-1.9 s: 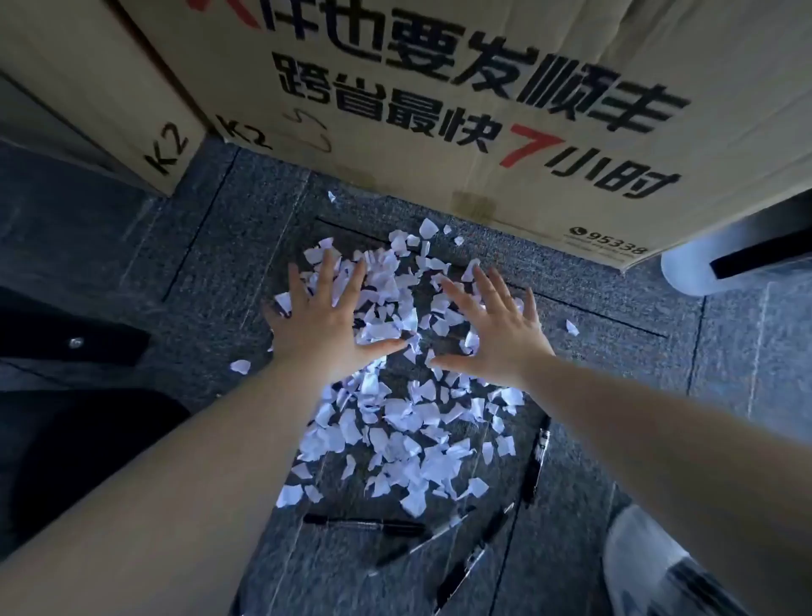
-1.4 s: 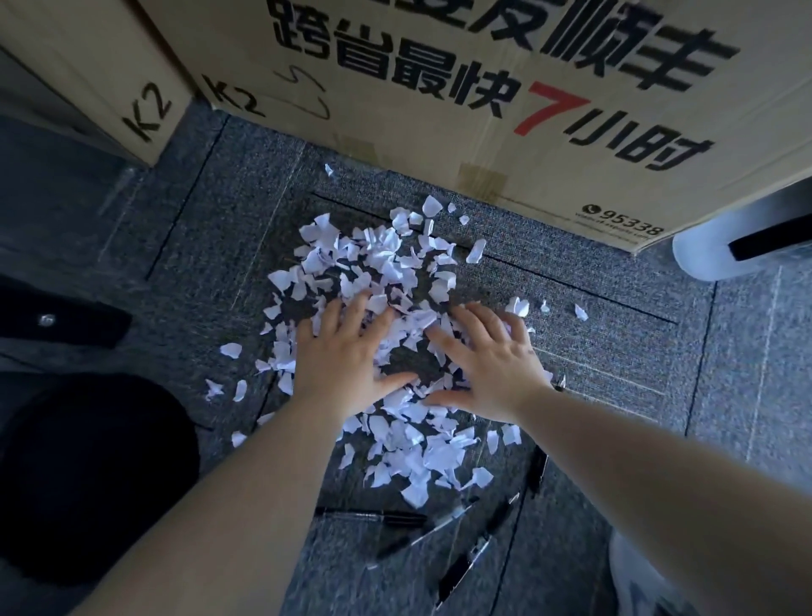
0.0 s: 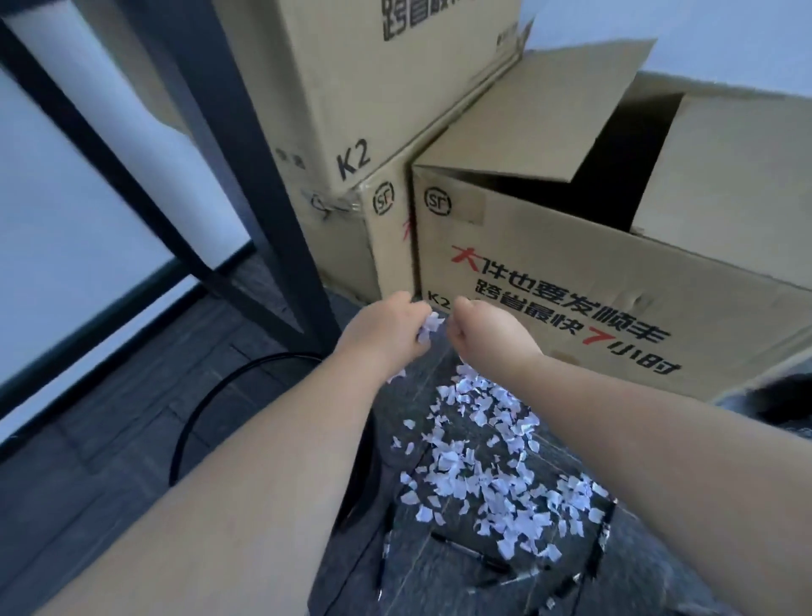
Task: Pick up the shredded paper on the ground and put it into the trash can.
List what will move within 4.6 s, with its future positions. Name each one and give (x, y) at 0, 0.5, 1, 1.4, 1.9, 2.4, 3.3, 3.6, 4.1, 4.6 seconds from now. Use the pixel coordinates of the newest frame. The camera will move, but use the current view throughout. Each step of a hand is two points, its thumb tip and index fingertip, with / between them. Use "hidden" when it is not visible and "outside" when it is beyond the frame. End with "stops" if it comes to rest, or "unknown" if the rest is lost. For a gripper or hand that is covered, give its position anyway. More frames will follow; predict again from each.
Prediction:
handful of white paper scraps: (431, 326) (299, 398) (327, 471) stops
handful of white paper scraps: hidden hidden hidden hidden hidden (502, 410) (496, 428) (492, 452) (490, 475) (495, 415)
left hand: (419, 329)/(409, 326) (263, 421)/(254, 419) (289, 465)/(260, 403) (300, 441)/(274, 378) (477, 386)/(456, 326) (505, 410)/(492, 369) (505, 434)/(494, 401) (503, 460)/(487, 427) (485, 483)/(480, 466) (483, 415)/(472, 410)
right hand: (457, 319)/(464, 325) (279, 398)/(287, 403) (274, 434)/(267, 386) (294, 417)/(290, 363) (482, 378)/(484, 335) (512, 406)/(520, 371) (493, 445)/(499, 400) (494, 472)/(498, 432) (507, 483)/(504, 468) (515, 407)/(521, 405)

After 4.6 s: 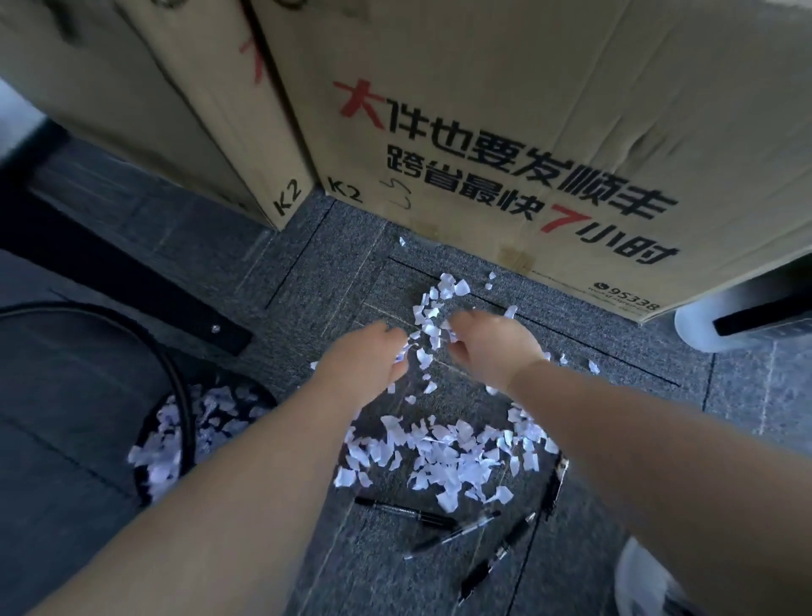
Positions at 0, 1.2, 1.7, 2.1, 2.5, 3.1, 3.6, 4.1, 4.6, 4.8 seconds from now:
handful of white paper scraps: (425, 345) (53, 423) (126, 518) (126, 518) hidden hidden hidden hidden hidden hidden
handful of white paper scraps: hidden hidden hidden hidden (437, 455) (437, 455) (427, 450) (421, 450) (433, 420) (432, 384)
left hand: (404, 351)/(391, 345) outside (25, 504)/outside outside (318, 446)/(287, 322) (436, 466)/(397, 387) (446, 453)/(411, 389) (420, 456)/(403, 423) (415, 427)/(408, 430) (405, 404)/(398, 411)
right hand: (448, 335)/(457, 330) outside/(13, 441) (10, 474)/outside (5, 447)/outside (332, 421)/(342, 321) (446, 482)/(464, 401) (421, 486)/(421, 415) (430, 471)/(436, 443) (448, 416)/(452, 406) (450, 373)/(459, 371)

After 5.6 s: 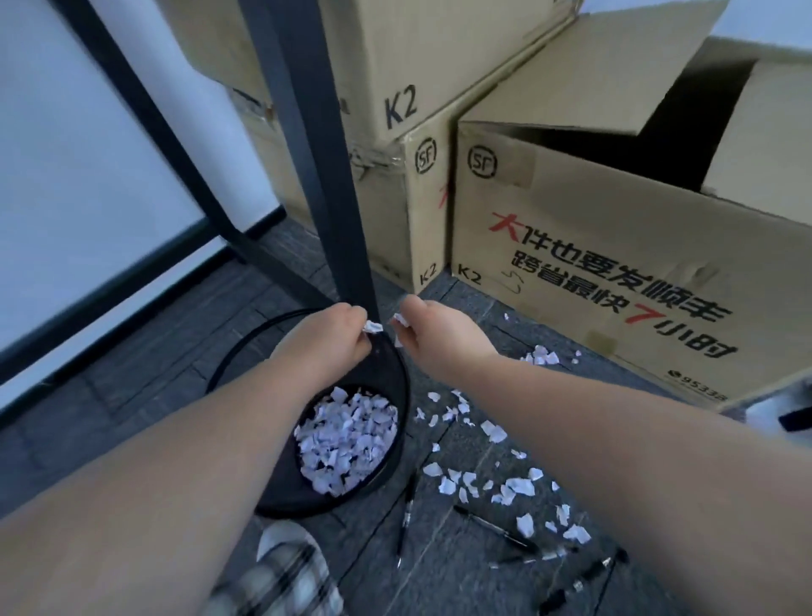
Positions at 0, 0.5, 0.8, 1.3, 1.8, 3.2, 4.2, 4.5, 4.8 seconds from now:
handful of white paper scraps: (383, 326) (338, 382) (353, 445) (353, 445) hidden hidden hidden hidden hidden
handful of white paper scraps: hidden hidden hidden hidden (532, 374) (542, 388) (542, 428) stops
left hand: (365, 333)/(352, 335) (301, 393)/(298, 368) (318, 410)/(301, 351) (414, 346)/(403, 288) (533, 343)/(529, 307) (555, 385)/(552, 358) (549, 435)/(533, 407) stops
right hand: (394, 316)/(414, 323) (306, 380)/(309, 356) (312, 387)/(307, 339) (438, 337)/(442, 291) (535, 351)/(539, 323) (576, 398)/(580, 373) (579, 426)/(591, 403) (567, 434)/(571, 409) (628, 417)/(647, 403)

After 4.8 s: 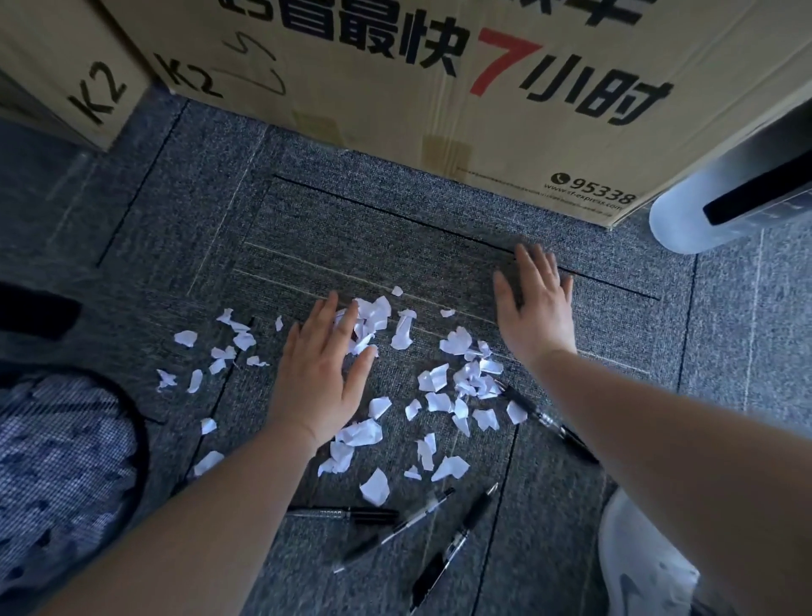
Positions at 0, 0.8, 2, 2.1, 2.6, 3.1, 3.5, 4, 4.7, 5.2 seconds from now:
handful of white paper scraps: (374, 328) (363, 351) (341, 379) (355, 396) (391, 420) (401, 413) (371, 355) (99, 126) outside outside
left hand: (371, 347)/(352, 299) (333, 372)/(307, 316) (320, 384)/(314, 338) (338, 405)/(326, 355) (397, 478)/(370, 391) (371, 420)/(368, 410) (341, 365)/(329, 365) outside outside outside
right hand: (498, 271)/(523, 239) (384, 378)/(391, 329) (317, 421)/(325, 347) (336, 444)/(335, 363) (384, 446)/(384, 404) (392, 417)/(408, 401) (373, 335)/(394, 333) outside unknown

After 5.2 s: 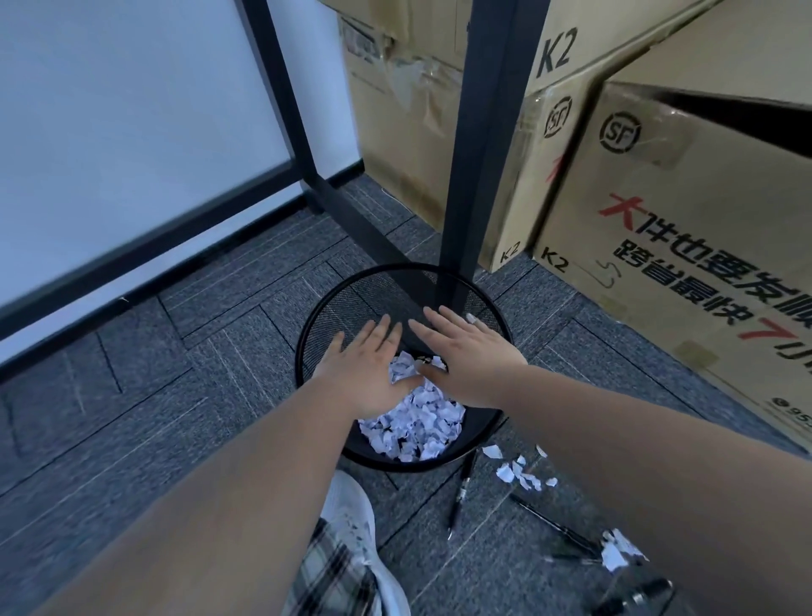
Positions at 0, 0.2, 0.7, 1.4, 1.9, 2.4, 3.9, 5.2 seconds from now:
handful of white paper scraps: (638, 532) (638, 532) (638, 532) (638, 532) (638, 532) (638, 532) (636, 529) (617, 501)
left hand: (423, 375)/(398, 320) (423, 375)/(403, 321) (426, 359)/(410, 305) (428, 346)/(412, 294) (568, 330)/(550, 268) (673, 437)/(657, 386) (618, 495)/(615, 454) (604, 531)/(593, 453)
right hand: (417, 361)/(412, 313) (419, 364)/(412, 315) (480, 355)/(414, 313) (461, 356)/(422, 328) (586, 345)/(556, 304) (686, 460)/(659, 417) (650, 518)/(653, 484) (617, 524)/(614, 481)

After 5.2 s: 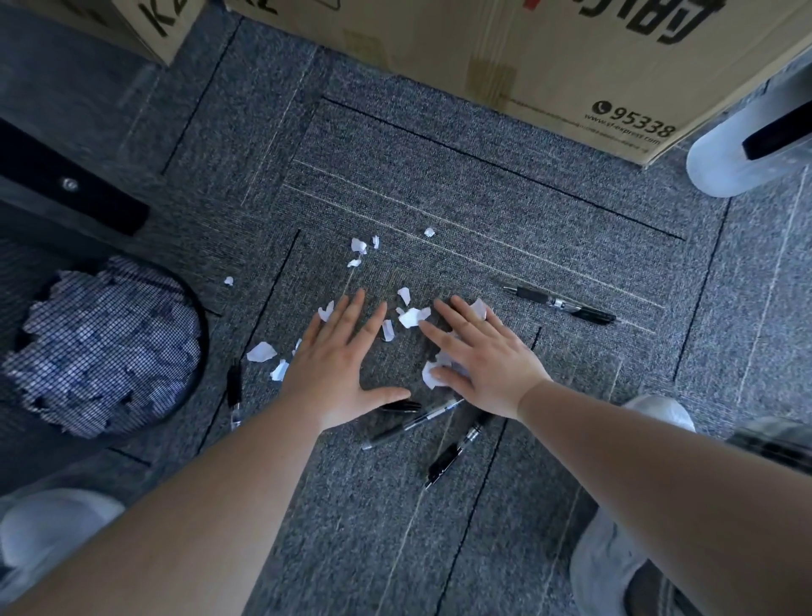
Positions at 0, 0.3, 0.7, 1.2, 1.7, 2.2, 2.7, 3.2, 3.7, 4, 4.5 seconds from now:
handful of white paper scraps: (425, 340) (417, 322) (424, 322) (392, 306) (380, 304) (349, 316) (385, 315) (375, 300) (370, 323) (381, 335) (376, 297)
left hand: (410, 390)/(380, 294) (392, 376)/(354, 287) (373, 364)/(321, 291) (397, 325)/(350, 269) (342, 284)/(302, 236) (331, 286)/(306, 251) (379, 364)/(342, 267) (388, 298)/(359, 258) (379, 348)/(359, 307) (371, 339)/(364, 322) (354, 306)/(362, 294)
right hand: (432, 367)/(421, 314) (417, 318)/(412, 273) (444, 375)/(431, 309) (399, 313)/(398, 264) (369, 261)/(380, 212) (334, 321)/(333, 277) (427, 347)/(417, 281) (366, 330)/(364, 258) (373, 339)/(376, 302) (377, 331)/(384, 322) (385, 287)/(406, 293)

